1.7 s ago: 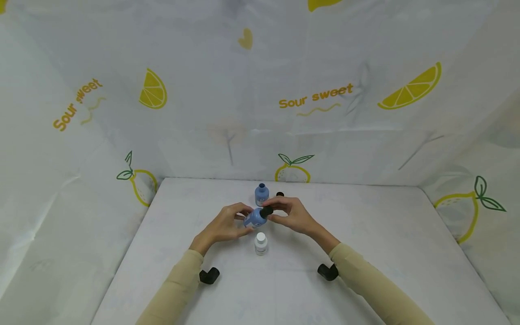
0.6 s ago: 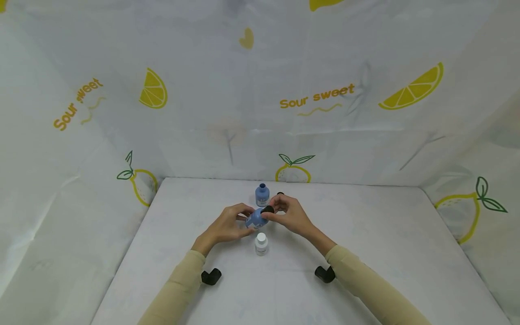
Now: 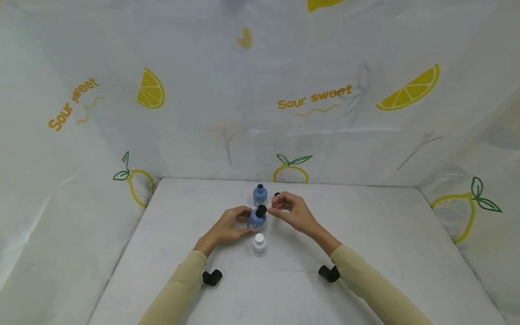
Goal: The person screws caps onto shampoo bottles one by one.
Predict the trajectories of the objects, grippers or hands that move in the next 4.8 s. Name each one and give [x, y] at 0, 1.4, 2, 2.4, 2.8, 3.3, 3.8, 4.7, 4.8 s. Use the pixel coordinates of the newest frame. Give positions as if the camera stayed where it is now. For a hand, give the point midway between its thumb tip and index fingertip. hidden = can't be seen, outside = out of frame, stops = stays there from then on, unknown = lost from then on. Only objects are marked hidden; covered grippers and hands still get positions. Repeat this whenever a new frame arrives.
blue shampoo bottle: [260, 195] [260, 195] [261, 194] [260, 195] [254, 192] [247, 192] [251, 193] stops
left hand: [261, 223] [251, 204] [265, 199] [265, 199] [257, 197] [250, 197] [253, 198] stops
right hand: [277, 209] [288, 206] [294, 207] [294, 208] [293, 205] [285, 199] [285, 198] [274, 192] [273, 191]

